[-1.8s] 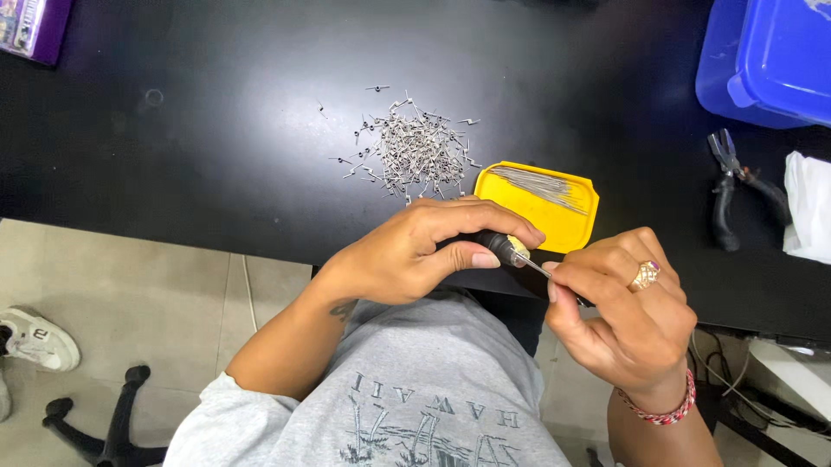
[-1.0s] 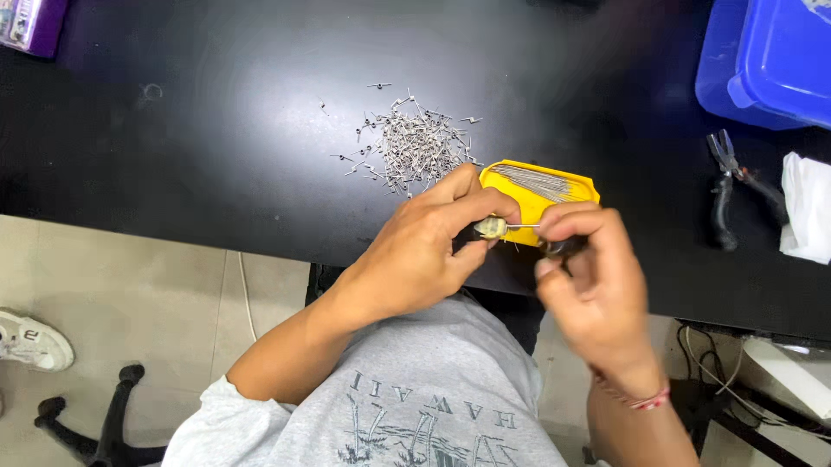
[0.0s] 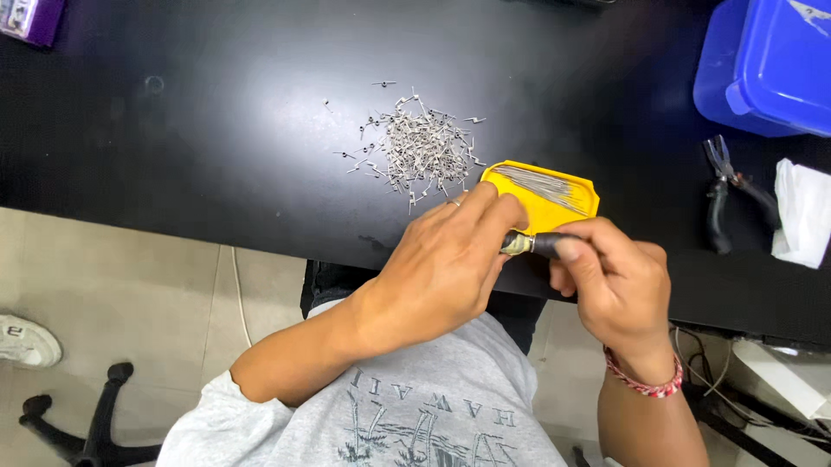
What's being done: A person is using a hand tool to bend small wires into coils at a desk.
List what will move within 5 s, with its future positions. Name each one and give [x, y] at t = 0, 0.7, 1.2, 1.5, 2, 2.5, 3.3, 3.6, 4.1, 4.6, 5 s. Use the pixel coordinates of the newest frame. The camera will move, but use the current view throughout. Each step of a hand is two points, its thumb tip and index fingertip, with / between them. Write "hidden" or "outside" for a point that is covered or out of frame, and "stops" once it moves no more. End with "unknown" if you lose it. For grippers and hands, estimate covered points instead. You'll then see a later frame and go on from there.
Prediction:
black-handled mandrel tool with yellow tip: [510, 243] [517, 234] [516, 231] [508, 226] [399, 161] [468, 208] [484, 240] [479, 235] [494, 248] [493, 237] [508, 242]
black cylindrical winding tool: [553, 244] [556, 238] [557, 232] [575, 234] [594, 230] [597, 236] [564, 290] [552, 242] [538, 253] [543, 259] [537, 244]
thin silver wire: [532, 244] [527, 234] [529, 229] [543, 229] hidden hidden hidden hidden hidden hidden hidden
thin silver wire: hidden hidden hidden hidden hidden hidden [514, 246] [506, 242] [510, 265] [516, 252] [521, 241]
left hand: [493, 253]/[514, 232] [492, 232]/[533, 221] [493, 225]/[535, 214] [516, 233]/[515, 213] [415, 187]/[366, 182] [485, 232]/[498, 199] [510, 260]/[518, 230] [488, 249]/[509, 229] [494, 262]/[515, 236] [483, 251]/[535, 239] [491, 234]/[521, 219]
right hand: [566, 241]/[554, 240] [541, 267]/[564, 220] [541, 244]/[566, 223] [560, 250]/[578, 218] [570, 203]/[566, 203] [567, 217]/[570, 225] [529, 267]/[529, 252] [549, 254]/[557, 241] [536, 268]/[548, 249] [569, 229]/[547, 290] [552, 238]/[546, 253]

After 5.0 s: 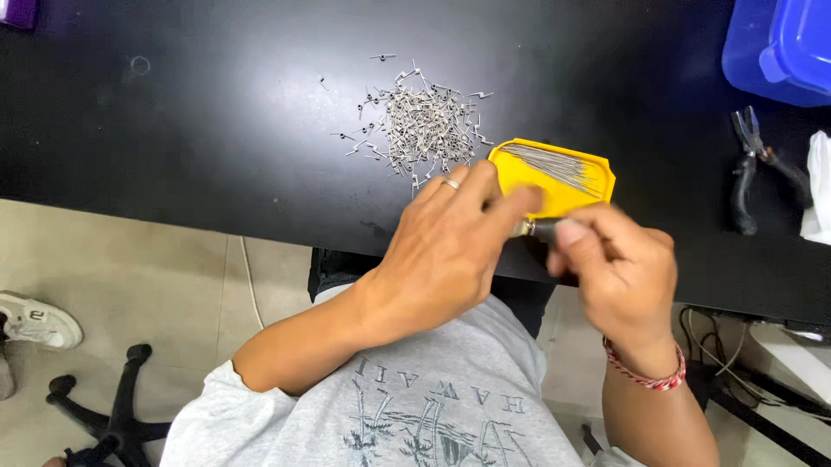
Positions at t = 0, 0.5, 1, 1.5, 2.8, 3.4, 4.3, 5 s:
black-handled mandrel tool with yellow tip: [518, 228] [497, 212] [516, 223] [393, 158] [448, 189] [495, 238] [492, 234] [483, 224]
black cylindrical winding tool: [548, 230] [553, 238] [570, 228] [625, 205] [598, 233] [589, 246] [573, 269] [566, 228]
thin silver wire: hidden hidden hidden hidden [554, 212] [526, 263] [513, 248] [506, 232]
left hand: [499, 220]/[531, 204] [497, 229]/[551, 212] [513, 227]/[523, 208] [412, 184]/[355, 178] [463, 211]/[467, 177] [495, 246]/[525, 232] [504, 258]/[509, 227] [486, 238]/[512, 215]
right hand: [564, 223]/[558, 239] [579, 220]/[564, 267] [563, 232]/[566, 216] [591, 181]/[590, 183] [568, 218]/[575, 222] [535, 259]/[534, 258] [532, 249]/[537, 247] [553, 243]/[567, 219]

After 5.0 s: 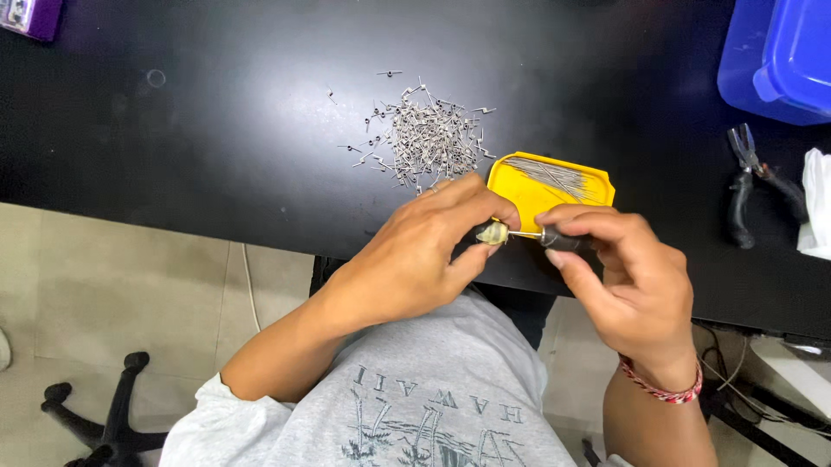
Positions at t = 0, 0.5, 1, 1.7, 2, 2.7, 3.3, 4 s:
black-handled mandrel tool with yellow tip: [484, 233] [493, 244] [492, 230] [511, 233] [518, 234] [443, 177] [449, 188] [478, 201]
black cylindrical winding tool: [565, 239] [544, 248] [551, 258] [552, 238] [555, 237] [661, 218] [613, 220] [612, 216]
thin silver wire: [506, 241] [513, 270] [517, 270] [527, 233] [528, 237] hidden hidden hidden
left hand: [487, 247]/[512, 226] [492, 253]/[514, 235] [475, 245]/[532, 234] [491, 233]/[516, 220] [491, 230]/[533, 223] [473, 196]/[438, 192] [476, 223]/[471, 167] [499, 227]/[504, 186]
right hand: [552, 253]/[566, 230] [541, 263]/[558, 234] [584, 229]/[554, 304] [546, 246]/[562, 227] [547, 249]/[560, 213] [615, 207]/[619, 205] [588, 191]/[588, 198] [587, 192]/[588, 199]

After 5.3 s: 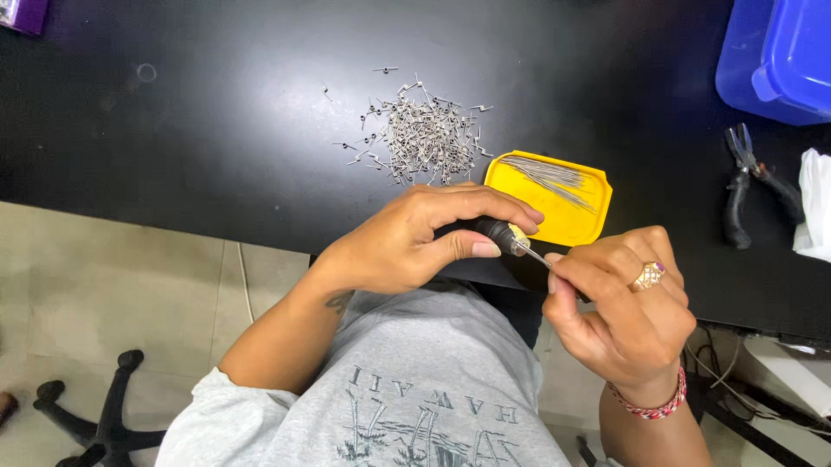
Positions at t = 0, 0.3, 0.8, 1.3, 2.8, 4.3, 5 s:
black-handled mandrel tool with yellow tip: [500, 235] [499, 235] [500, 237] [479, 225] [517, 237] [384, 169] [470, 207]
black cylindrical winding tool: hidden hidden hidden [550, 257] [543, 239] [605, 216] [612, 224]
thin silver wire: [535, 257] [525, 251] [520, 250] [512, 237] [524, 236] hidden hidden
left hand: [496, 245]/[530, 223] [493, 245]/[529, 226] [497, 250]/[528, 233] [491, 232]/[514, 214] [484, 235]/[536, 216] [403, 189]/[344, 198] [494, 232]/[495, 193]
right hand: [562, 260]/[556, 269] [557, 259]/[539, 260] [557, 271]/[537, 265] [523, 261]/[531, 240] [566, 221]/[549, 271] [575, 193]/[575, 191] [583, 197]/[585, 207]

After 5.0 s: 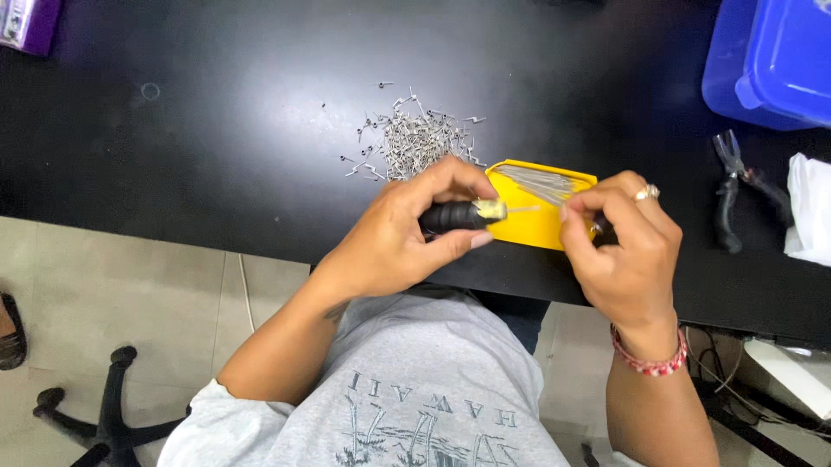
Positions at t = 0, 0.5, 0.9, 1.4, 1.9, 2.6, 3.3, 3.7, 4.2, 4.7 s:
black-handled mandrel tool with yellow tip: [462, 214] [500, 259] [496, 251] [480, 233] [495, 243] [501, 247] [491, 227] [505, 233] [507, 233] [409, 177]
black cylindrical winding tool: [602, 228] [590, 301] [586, 293] [549, 249] [547, 241] [546, 250] [545, 251] [550, 237] [559, 240] [644, 225]
thin silver wire: [553, 200] [534, 287] [518, 266] [509, 242] [520, 243] [521, 248] [518, 260] [525, 234] [534, 238] hidden
left hand: [486, 238]/[486, 201] [499, 266]/[536, 254] [503, 273]/[527, 247] [486, 244]/[509, 223] [497, 252]/[517, 231] [488, 260]/[505, 235] [484, 246]/[539, 232] [487, 238]/[510, 217] [499, 243]/[512, 221] [429, 201]/[380, 193]
right hand: [574, 202]/[576, 213] [542, 286]/[545, 285] [541, 273]/[541, 271] [544, 259]/[551, 246] [542, 253]/[534, 258] [540, 270]/[561, 242] [568, 231]/[554, 293] [553, 240]/[563, 227] [558, 240]/[557, 235] [607, 215]/[612, 213]

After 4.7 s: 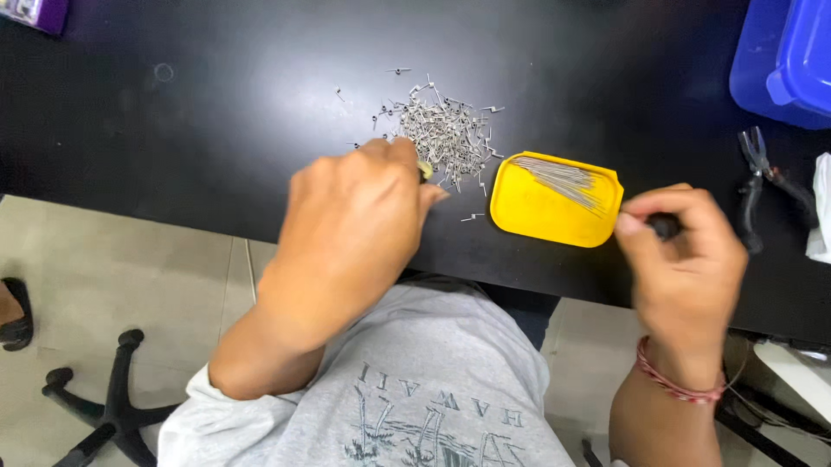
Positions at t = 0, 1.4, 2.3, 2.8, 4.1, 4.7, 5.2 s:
black-handled mandrel tool with yellow tip: [423, 171] [501, 244] [512, 246] [509, 233] [523, 233] [403, 174] [485, 205]
black cylindrical winding tool: [663, 226] [585, 297] [560, 251] [562, 263] [580, 239] [599, 223] [625, 239]
thin silver wire: [606, 211] [534, 254] [529, 272] [531, 274] [552, 238] hidden hidden
left hand: [442, 197]/[394, 187] [522, 268]/[532, 229] [507, 255]/[527, 235] [497, 251]/[550, 240] [519, 241]/[527, 221] [421, 197]/[372, 189] [502, 224]/[521, 190]
right hand: [625, 215]/[630, 213] [552, 269]/[548, 258] [558, 264]/[569, 239] [596, 243]/[557, 264] [570, 248]/[581, 226] [582, 207]/[582, 206] [596, 222]/[600, 229]

